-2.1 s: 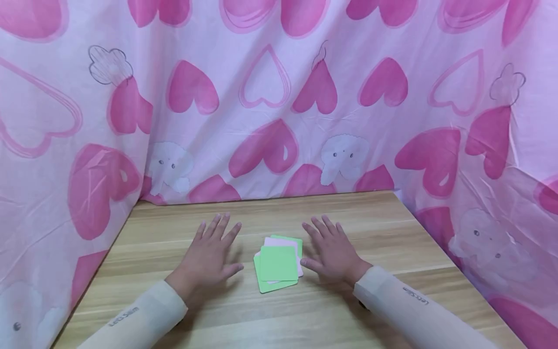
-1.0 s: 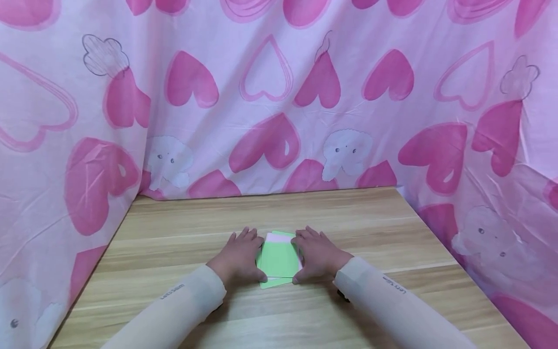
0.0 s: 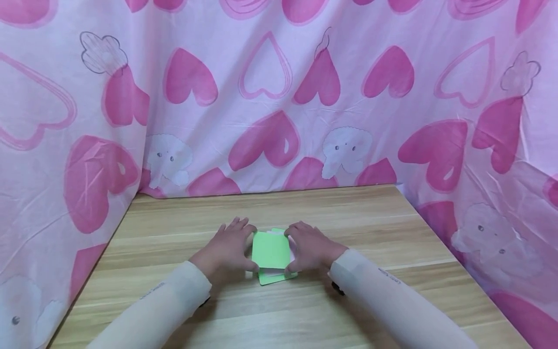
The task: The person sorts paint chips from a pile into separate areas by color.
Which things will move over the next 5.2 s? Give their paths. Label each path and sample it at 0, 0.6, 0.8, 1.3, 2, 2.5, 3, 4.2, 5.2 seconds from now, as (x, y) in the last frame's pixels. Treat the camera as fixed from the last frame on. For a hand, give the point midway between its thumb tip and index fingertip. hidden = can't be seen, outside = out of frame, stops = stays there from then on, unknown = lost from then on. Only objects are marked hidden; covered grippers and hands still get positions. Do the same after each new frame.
green paint chip: (271, 250) (236, 245) (222, 250) (201, 264) (198, 267) (205, 263) stops
pink paint chip: (289, 254) (289, 254) (289, 254) (289, 254) (289, 254) (289, 254) (289, 254) (281, 247) (315, 245)
left hand: (257, 251) (221, 247) (209, 253) (191, 268) (192, 272) (202, 263) (241, 255) (268, 249) (302, 252)
right hand: (285, 255) (252, 252) (239, 254) (222, 266) (222, 269) (235, 257) (281, 246) (292, 253) (326, 247)

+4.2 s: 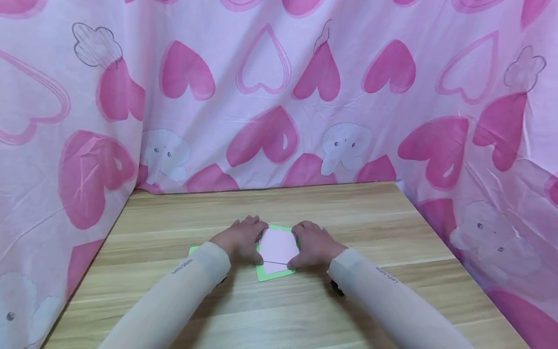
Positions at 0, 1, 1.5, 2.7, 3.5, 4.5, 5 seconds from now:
pink paint chip: (278, 246) (313, 246) (334, 251) (325, 261) stops
green paint chip: hidden hidden (275, 244) (275, 244) (275, 246) (254, 243) (227, 247)
left hand: (266, 246) (300, 249) (320, 254) (283, 235) (264, 246) (242, 242) (215, 247)
right hand: (290, 250) (324, 244) (344, 251) (322, 241) (289, 251) (269, 246) (244, 248)

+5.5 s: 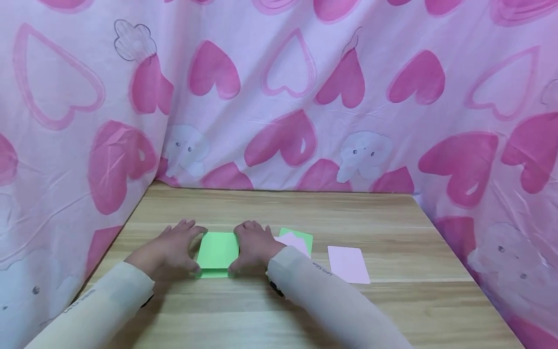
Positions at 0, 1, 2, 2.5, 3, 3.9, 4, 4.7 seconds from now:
green paint chip: (218, 250) (214, 256) (227, 261) stops
pink paint chip: (292, 245) (292, 245) (292, 245) (310, 256) (310, 257) (344, 256) (348, 258) (365, 266)
left hand: (204, 253) (199, 261) (262, 252) (280, 260) (281, 257) (320, 253) (325, 254) (339, 263)
right hand: (231, 254) (228, 260) (299, 250) (303, 259) (304, 258) (344, 254) (347, 256) (363, 269)

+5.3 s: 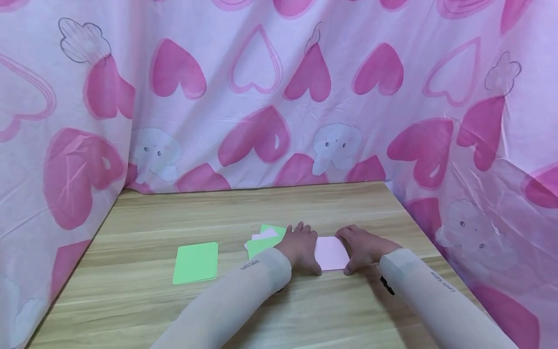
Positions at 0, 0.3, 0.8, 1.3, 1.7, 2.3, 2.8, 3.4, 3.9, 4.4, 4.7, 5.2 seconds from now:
pink paint chip: (330, 253) (328, 254) (308, 257) stops
green paint chip: (258, 248) (258, 248) (258, 248) (258, 248) (260, 259) (257, 256) (237, 250) (204, 253) (183, 261) stops
left hand: (320, 256) (318, 252) (280, 235) (257, 251) (255, 259) (251, 256) (231, 251) (203, 256) (180, 265) (177, 267) (180, 265) (219, 250)
right hand: (341, 257) (340, 257) (322, 246) (291, 246) (277, 257) (274, 256) (256, 251) (228, 253) (205, 262) (204, 265) (213, 256) (266, 239)

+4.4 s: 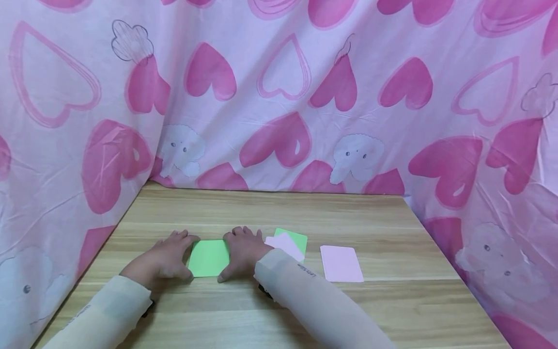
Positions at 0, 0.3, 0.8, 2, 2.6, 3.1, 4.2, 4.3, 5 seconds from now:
pink paint chip: (282, 244) (282, 244) (282, 244) (286, 250) (289, 249) (292, 248) (342, 260) (343, 260) (350, 260)
left hand: (194, 261) (198, 259) (236, 249) (269, 255) (268, 252) (271, 252) (321, 260) (323, 262) (333, 267)
right hand: (220, 262) (229, 253) (281, 242) (291, 252) (291, 251) (295, 250) (346, 261) (348, 263) (356, 268)

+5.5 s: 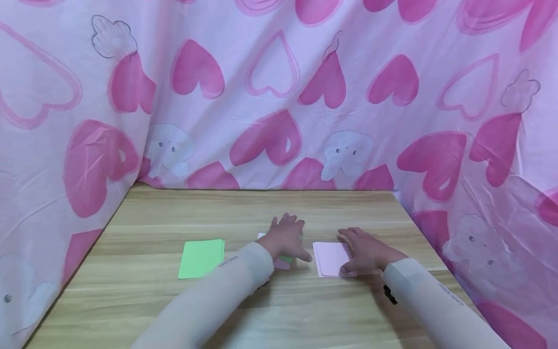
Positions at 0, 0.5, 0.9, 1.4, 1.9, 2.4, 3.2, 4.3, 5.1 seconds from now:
green paint chip: (286, 258) (286, 258) (279, 242) (278, 243) (276, 240) (259, 237) (215, 247) (203, 257) (210, 261)
left hand: (308, 243) (268, 238) (268, 240) (269, 241) (267, 237) (249, 232) (204, 245) (190, 261) (252, 251)
right hand: (339, 252) (304, 248) (290, 251) (289, 250) (287, 245) (274, 243) (233, 250) (220, 259) (289, 256)

